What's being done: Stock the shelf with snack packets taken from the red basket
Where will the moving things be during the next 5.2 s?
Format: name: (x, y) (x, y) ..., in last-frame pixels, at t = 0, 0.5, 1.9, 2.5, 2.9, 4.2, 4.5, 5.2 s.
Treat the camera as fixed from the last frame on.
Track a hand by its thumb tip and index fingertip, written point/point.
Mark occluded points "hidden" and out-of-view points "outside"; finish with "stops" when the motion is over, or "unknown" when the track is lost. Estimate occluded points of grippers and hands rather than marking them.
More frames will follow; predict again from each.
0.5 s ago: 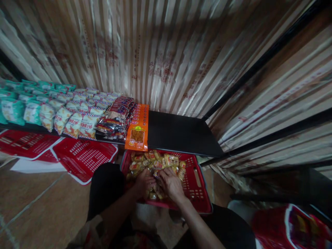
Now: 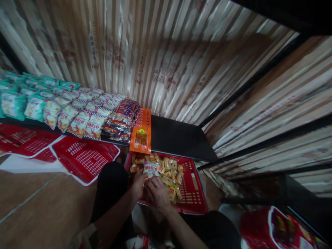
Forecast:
white snack packet with striped edges: (151, 171) (152, 177) (115, 153) (75, 147) (55, 140) (45, 124) (57, 126) (71, 126)
left hand: (151, 174)/(148, 170) (151, 175)/(148, 169) (108, 153)/(110, 146) (68, 148)/(72, 143) (49, 143)/(53, 138) (43, 128)/(43, 123) unknown
right hand: (148, 186)/(146, 186) (161, 174)/(163, 168) (113, 154)/(121, 148) (72, 148)/(82, 143) (53, 144)/(62, 139) (47, 129)/(54, 122) (59, 131)/(68, 125) (70, 133)/(78, 125)

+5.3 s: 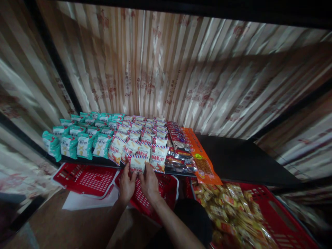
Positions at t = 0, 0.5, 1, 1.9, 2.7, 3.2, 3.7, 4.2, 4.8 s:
white snack packet with striped edges: (137, 164) (139, 164) (139, 166) (137, 163) (139, 162) (140, 161) (140, 159) (140, 157) (142, 155)
left hand: (134, 171)/(129, 163) (135, 170)/(130, 162) (135, 172)/(130, 164) (136, 170)/(132, 161) (139, 170)/(132, 160) (139, 168)/(133, 159) (139, 166)/(132, 157) stops
right hand: (143, 173)/(144, 162) (157, 166)/(153, 159) (150, 155)/(147, 148) (142, 161)/(142, 155) (150, 152)/(147, 147) (146, 143)/(146, 144) (146, 140)/(145, 140) (150, 136)/(148, 135) (146, 169)/(143, 159)

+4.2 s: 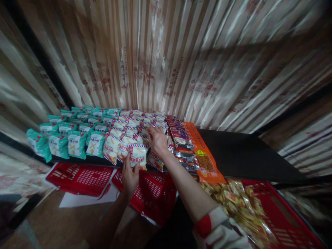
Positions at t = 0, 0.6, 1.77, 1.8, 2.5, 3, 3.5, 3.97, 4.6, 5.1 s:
left hand: (137, 163)/(129, 153) (137, 164)/(131, 154) (127, 160)/(125, 159) (127, 160)/(125, 158) (130, 162)/(131, 159) (136, 163)/(132, 156) (133, 162)/(132, 156) (126, 159)/(128, 153) (127, 145)/(129, 133) (129, 141)/(133, 136)
right hand: (148, 134)/(146, 132) (144, 169)/(140, 158) (142, 164)/(144, 152) (142, 164)/(144, 152) (142, 164)/(144, 152) (143, 163)/(145, 150) (143, 162)/(146, 149) (141, 161)/(149, 148) stops

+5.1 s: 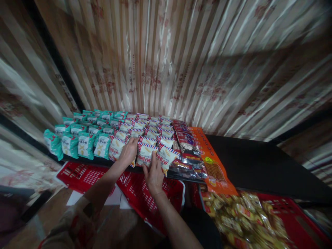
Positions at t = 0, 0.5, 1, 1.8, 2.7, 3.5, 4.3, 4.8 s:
left hand: (135, 144)/(139, 139) (132, 143)/(136, 142) (134, 145)/(137, 144) (138, 163)/(141, 153) (142, 162)/(146, 153) (148, 162)/(149, 153) stops
right hand: (146, 164)/(154, 152) (147, 165)/(155, 153) (145, 163)/(154, 151) (145, 163)/(154, 151) (164, 171)/(173, 163) (168, 172)/(172, 160) (165, 161)/(167, 150) (164, 164)/(169, 151)

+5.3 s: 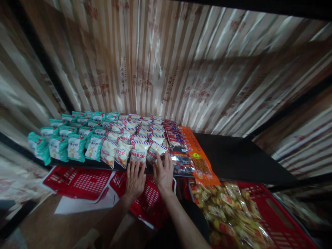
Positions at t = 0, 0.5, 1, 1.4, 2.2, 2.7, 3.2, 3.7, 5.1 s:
left hand: (144, 175)/(145, 164) (134, 171)/(131, 160) (134, 165)/(129, 155) (133, 171)/(128, 160) (127, 162)/(122, 152) (125, 163)/(121, 153) (136, 182)/(136, 171) (163, 199)/(168, 188) (242, 248)/(248, 234)
right hand: (157, 165)/(157, 154) (159, 171)/(159, 159) (144, 170)/(140, 158) (144, 170)/(139, 158) (143, 169)/(135, 158) (143, 170)/(135, 160) (149, 179)/(142, 166) (173, 187)/(167, 176) (243, 230)/(232, 216)

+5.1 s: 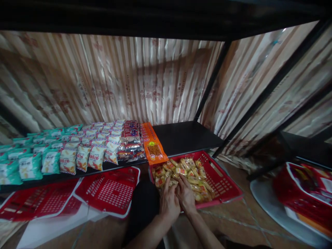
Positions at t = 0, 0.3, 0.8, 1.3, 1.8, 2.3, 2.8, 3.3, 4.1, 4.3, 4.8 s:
left hand: (173, 196)/(178, 185) (149, 172)/(152, 163) (129, 158)/(131, 151) (129, 154)/(131, 146) (130, 152)/(131, 146) (133, 147)/(132, 140) (133, 146)/(131, 139) (137, 148)/(135, 140) (179, 187)/(178, 177) (185, 193)/(181, 183) (190, 198)/(187, 195)
right hand: (179, 185)/(174, 178) (165, 169)/(160, 163) (143, 142)/(141, 138) (139, 140)/(136, 139) (136, 139)/(134, 139) (140, 128)/(140, 129) (135, 131)/(138, 131) (142, 132)/(142, 133) (184, 167)/(180, 163) (186, 178)/(182, 176) (189, 191)/(186, 192)

